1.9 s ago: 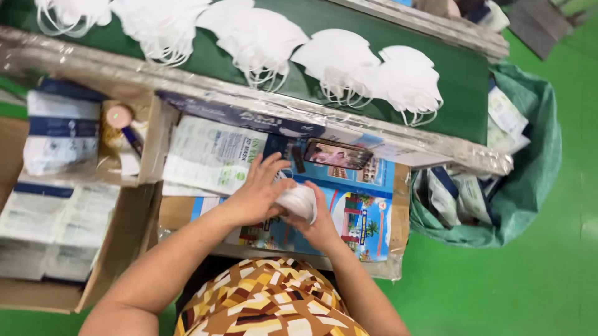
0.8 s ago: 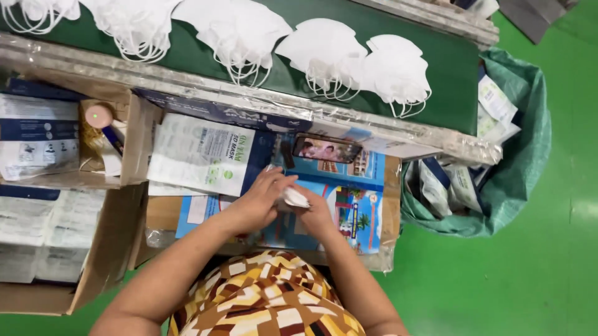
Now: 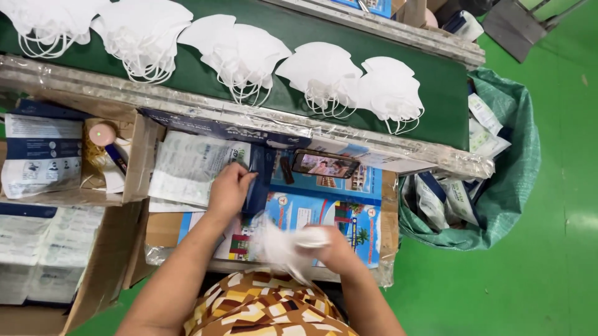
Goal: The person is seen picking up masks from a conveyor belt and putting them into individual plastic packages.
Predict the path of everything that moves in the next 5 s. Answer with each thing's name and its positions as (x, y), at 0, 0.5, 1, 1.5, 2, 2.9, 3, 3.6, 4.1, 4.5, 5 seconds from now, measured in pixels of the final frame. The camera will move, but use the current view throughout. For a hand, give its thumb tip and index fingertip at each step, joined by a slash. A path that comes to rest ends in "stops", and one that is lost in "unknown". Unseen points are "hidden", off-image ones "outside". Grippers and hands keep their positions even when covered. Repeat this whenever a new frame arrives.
stack of white masks: (288, 245) (276, 214) (297, 215) hidden hidden hidden hidden hidden hidden hidden hidden
white and navy mask package: (207, 172) (239, 172) (277, 219) (278, 221) (283, 238) (289, 232) (288, 231) (301, 239) (298, 241) (298, 244) (300, 227)
left hand: (253, 175)/(245, 177) (274, 199)/(266, 199) (284, 198)/(282, 186) (290, 207)/(284, 202) (293, 220)/(292, 215) (293, 214)/(291, 210) (292, 212)/(289, 209) (289, 231)/(295, 217) (295, 239)/(302, 232) (293, 232)/(294, 226) (309, 237)/(326, 235)
right hand: (311, 245)/(301, 233) (291, 214)/(291, 202) (292, 231)/(289, 219) (284, 235)/(284, 225) (300, 222)/(296, 216) (299, 233)/(306, 216) (300, 233)/(306, 217) (311, 225)/(310, 215) (309, 229)/(305, 219) (309, 222)/(308, 213) (318, 216)/(316, 208)

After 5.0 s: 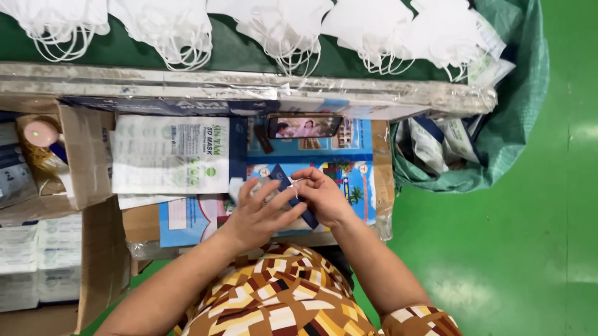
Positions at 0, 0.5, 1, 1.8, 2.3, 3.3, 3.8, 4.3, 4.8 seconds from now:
stack of white masks: (443, 33) (443, 33) (443, 33) (443, 33) (443, 33) (464, 22) (345, 105) (141, 151) (17, 175)
white and navy mask package: (273, 201) (264, 203) (266, 200) (258, 209) (273, 206) outside stops
left hand: (287, 208)/(303, 204) (279, 219)/(293, 217) (273, 226)/(285, 218) (279, 203)/(277, 198) (276, 191)/(273, 184) (239, 182)/(239, 173) (271, 205)/(261, 128) (193, 165)/(185, 154) (61, 192)/outside
right hand: (297, 183)/(294, 174) (299, 206)/(292, 188) (306, 189)/(308, 183) (270, 207)/(271, 195) (281, 195)/(280, 184) (459, 34)/(471, 38) (373, 106)/(361, 81) (245, 192)/(238, 174) (339, 108)/(339, 96)

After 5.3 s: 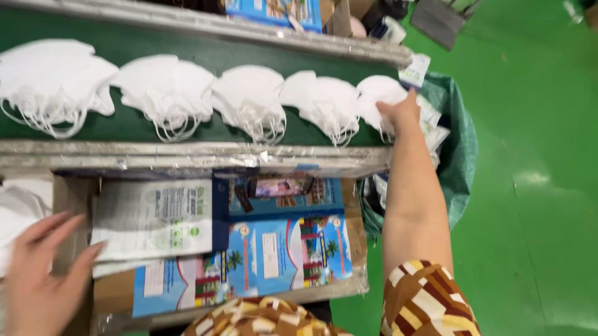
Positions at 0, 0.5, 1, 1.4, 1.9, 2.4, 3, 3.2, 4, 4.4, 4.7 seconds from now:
stack of white masks: (380, 103) (264, 207) (262, 257) (252, 254) (251, 270) (293, 320) (257, 262) (356, 314) (253, 250) (249, 265) hidden
white and navy mask package: (161, 218) (161, 218) (161, 218) (161, 218) (161, 218) (161, 218) (161, 218) (156, 236) (201, 243) (228, 283) (231, 266)
left hand: (101, 248)/(80, 221) (271, 235)/(264, 216) (251, 287)/(242, 243) (239, 262)/(249, 243) (225, 275)/(239, 260) (212, 267)/(215, 252) (223, 252)/(220, 230) (216, 240)/(207, 230) (237, 260)/(231, 259) (232, 255)/(231, 256) (224, 239)/(222, 242)
right hand: (377, 108)/(414, 92) (282, 225)/(300, 193) (274, 262)/(277, 235) (256, 277)/(263, 240) (262, 277)/(266, 264) (301, 302)/(299, 296) (268, 266)/(261, 251) (287, 264)/(281, 256) (251, 254)/(250, 246) (251, 284)/(246, 275) (258, 273)/(251, 257)

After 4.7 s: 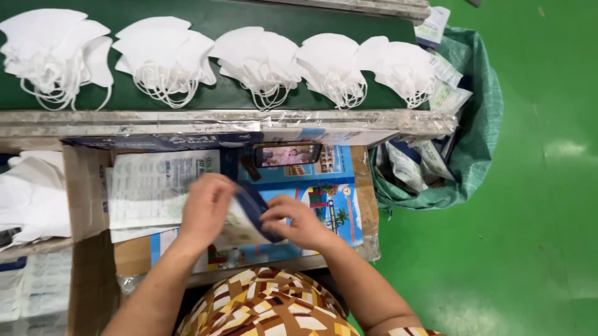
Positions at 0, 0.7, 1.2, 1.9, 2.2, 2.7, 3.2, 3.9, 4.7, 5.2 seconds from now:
stack of white masks: (400, 69) (400, 69) (400, 69) (413, 50) (271, 170) (267, 220) (283, 224) (248, 219) hidden hidden
white and navy mask package: (243, 218) (255, 235) (470, 86) hidden hidden hidden hidden hidden hidden hidden
white and navy mask package: (172, 188) (172, 188) (172, 188) (172, 188) (172, 188) (172, 188) (169, 194) (198, 193) (249, 237) (272, 234)
left hand: (233, 188)/(231, 191) (261, 211)/(259, 206) (252, 190)/(250, 170) (286, 214)/(281, 177) (265, 189)/(252, 166) (255, 231)/(254, 182) (234, 210)/(240, 185) (237, 199)/(231, 199) (269, 209)/(265, 207) (282, 211)/(277, 208)
right hand: (267, 223)/(261, 208) (274, 213)/(271, 209) (462, 110)/(458, 101) (395, 76)/(445, 52) (310, 187)/(307, 164) (271, 232)/(275, 197) (286, 231)/(279, 218) (263, 220)/(258, 205) (264, 241)/(261, 233) (285, 216)/(285, 215)

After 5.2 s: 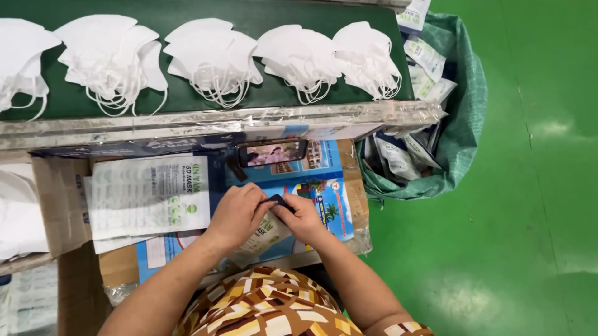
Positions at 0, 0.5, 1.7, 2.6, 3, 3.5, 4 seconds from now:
stack of white masks: (366, 59) (366, 59) (224, 212) (274, 195) (224, 233) (243, 212) hidden
white and navy mask package: (262, 230) (469, 89) hidden hidden hidden hidden hidden
white and navy mask package: (158, 196) (158, 196) (158, 196) (173, 193) (184, 194) (206, 205) (232, 245)
left hand: (269, 206)/(264, 203) (239, 209)/(237, 193) (236, 220)/(239, 189) (221, 200)/(218, 190) (218, 201)/(219, 204) (241, 219)/(238, 216) (244, 206)/(242, 206)
right hand: (274, 210)/(274, 210) (425, 105)/(427, 96) (249, 231)/(266, 176) (289, 201)/(284, 195) (250, 232)/(249, 211) (248, 215)/(243, 200) (253, 242)/(250, 238)

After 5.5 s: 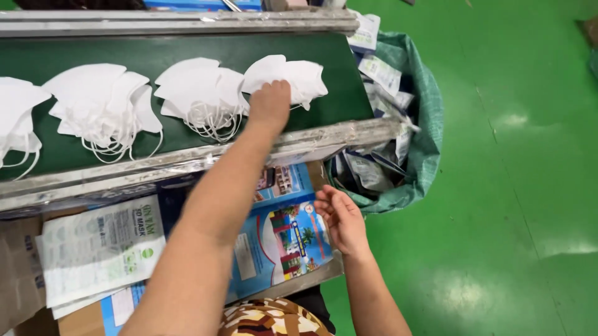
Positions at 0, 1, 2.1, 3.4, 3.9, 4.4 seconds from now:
stack of white masks: (285, 80) (240, 259) (348, 283) (228, 260) hidden hidden
white and navy mask package: (112, 247) (112, 247) (113, 254) (214, 287) (229, 273) (226, 284)
left hand: (288, 101)/(285, 85) (228, 261)/(231, 237) (162, 242)/(150, 225) (204, 260)/(202, 252) (213, 258)/(203, 244) (222, 268)/(221, 261)
right hand: (341, 197)/(331, 186) (243, 266)/(252, 232) (278, 259)/(272, 248) (231, 278)/(227, 271) (238, 271)/(233, 268) (238, 265)/(234, 255)

